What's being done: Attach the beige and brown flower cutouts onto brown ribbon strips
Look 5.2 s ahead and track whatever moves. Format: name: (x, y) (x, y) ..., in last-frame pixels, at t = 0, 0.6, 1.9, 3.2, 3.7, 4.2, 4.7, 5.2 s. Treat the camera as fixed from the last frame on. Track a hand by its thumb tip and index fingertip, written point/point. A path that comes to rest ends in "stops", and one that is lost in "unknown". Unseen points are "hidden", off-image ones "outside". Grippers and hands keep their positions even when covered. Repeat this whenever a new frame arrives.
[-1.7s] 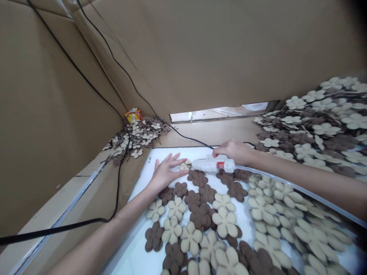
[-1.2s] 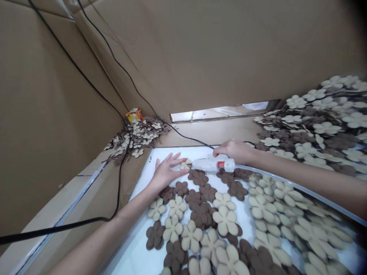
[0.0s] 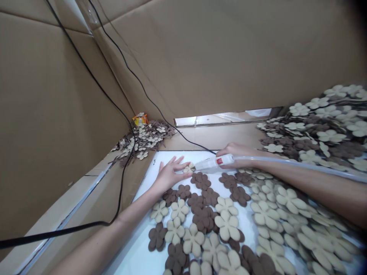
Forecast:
white hot glue gun: (214, 163) (219, 156) (214, 139) stops
left hand: (193, 173)/(191, 164) (193, 174)/(190, 162) (185, 164)/(181, 153) (210, 217)/(229, 215) (212, 217)/(231, 216) (208, 212)/(227, 210) (208, 200)/(217, 188) (215, 205)/(216, 197)
right hand: (222, 165)/(224, 165) (228, 157)/(223, 157) (270, 175)/(255, 170) unknown

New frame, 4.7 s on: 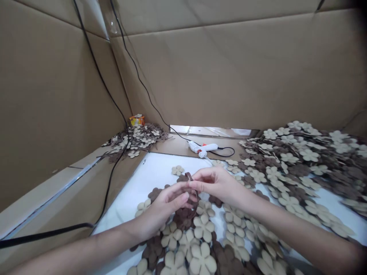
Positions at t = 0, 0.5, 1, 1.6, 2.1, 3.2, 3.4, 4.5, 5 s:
brown ribbon strip: (191, 186) (190, 192) (192, 183) (221, 163) (223, 172) (223, 169) (223, 168) (219, 161) (218, 164)
left hand: (189, 194)/(198, 186) (194, 200)/(196, 195) (186, 186)/(187, 176) (233, 163)/(237, 174) (231, 167)/(237, 175) (230, 169)/(238, 177) (230, 168)/(237, 177) (222, 159)/(222, 168) (221, 161)/(223, 171)
right hand: (190, 183)/(190, 191) (189, 190)/(184, 182) (199, 175)/(197, 173) (222, 152)/(216, 156) (223, 154)/(223, 162) (223, 149)/(221, 157) (223, 149)/(222, 157) (223, 145)/(221, 157) (222, 156)/(220, 163)

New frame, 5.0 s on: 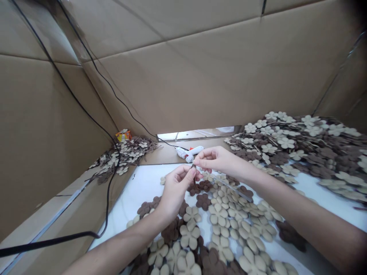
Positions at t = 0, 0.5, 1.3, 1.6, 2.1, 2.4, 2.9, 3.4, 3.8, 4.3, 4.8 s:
brown ribbon strip: (193, 171) (197, 173) (194, 172) (190, 170) (153, 178) (153, 185) (155, 182) (156, 180) (156, 182) (159, 185) (164, 192)
left hand: (196, 168)/(199, 177) (201, 172)/(203, 176) (195, 167)/(201, 174) (194, 166)/(198, 175) (157, 172)/(157, 177) (159, 178)/(159, 183) (158, 177)/(159, 182) (158, 178)/(158, 183) (157, 178)/(157, 184) (160, 182)/(160, 189) (168, 190)/(166, 199)
right hand: (193, 163)/(196, 169) (195, 161)/(205, 169) (192, 162)/(196, 169) (191, 162)/(192, 167) (179, 175)/(175, 172) (170, 179)/(172, 178) (169, 181)/(170, 179) (163, 176)/(165, 177) (162, 178)/(163, 178) (169, 175)/(169, 170) (171, 182)/(173, 180)

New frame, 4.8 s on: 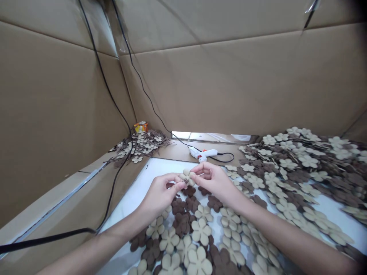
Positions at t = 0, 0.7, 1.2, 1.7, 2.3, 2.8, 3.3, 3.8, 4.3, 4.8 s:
brown ribbon strip: (183, 184) (184, 184) (185, 185) (185, 186) (185, 186) (185, 187) (184, 182) (185, 185) (184, 186) (184, 192)
left hand: (186, 183)/(184, 192) (186, 183)/(184, 191) (186, 185)/(185, 192) (186, 186)/(186, 195) (184, 186)/(184, 195) (185, 187)/(184, 194) (187, 184)/(185, 189) (186, 179)/(186, 187) (183, 176)/(184, 177) (186, 180)/(180, 184)
right hand: (191, 177)/(191, 175) (190, 179)/(190, 176) (189, 183)/(191, 178) (189, 185)/(192, 178) (188, 185)/(192, 178) (188, 186)/(192, 175) (191, 181)/(196, 170) (191, 180)/(196, 170) (191, 182)/(194, 171) (192, 186)/(191, 174)

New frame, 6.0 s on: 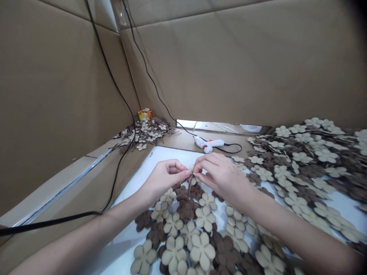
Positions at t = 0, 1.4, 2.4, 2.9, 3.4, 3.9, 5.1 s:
beige flower cutout: (192, 174) (194, 173) (194, 175) (194, 175) (186, 169) (187, 170) (184, 165)
left hand: (193, 172)/(187, 175) (195, 177)/(188, 173) (197, 180)/(189, 174) (197, 178)/(198, 172) (191, 169)/(192, 170) (191, 171)/(190, 169) (187, 166)/(181, 159)
right hand: (198, 173)/(197, 175) (198, 175)/(205, 161) (210, 173)/(215, 173) (211, 172)/(214, 173) (203, 165)/(201, 171) (190, 179)/(189, 167) (194, 177)/(191, 164)

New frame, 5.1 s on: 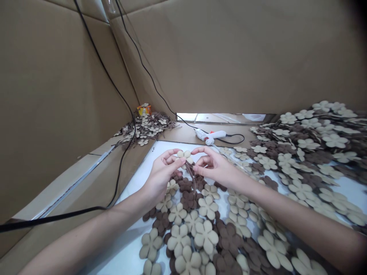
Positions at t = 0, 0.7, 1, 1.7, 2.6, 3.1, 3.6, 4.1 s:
beige flower cutout: (184, 157) (184, 158) (184, 158) (191, 163) (187, 160) stops
brown ribbon strip: (192, 175) (192, 174) (192, 174) (198, 174) (201, 173) (201, 173) (202, 172) (198, 172)
left hand: (187, 158)/(181, 152) (186, 158)/(181, 153) (187, 159)/(183, 153) (194, 164)/(188, 160) (190, 163)/(182, 157) (192, 164)/(186, 158) (192, 165)/(188, 159) (191, 161)/(182, 154)
right hand: (195, 168)/(192, 156) (198, 165)/(194, 154) (193, 165)/(192, 155) (199, 169)/(193, 152) (197, 169)/(193, 153) (196, 164)/(193, 156) (200, 161)/(196, 154) (202, 160)/(197, 153)

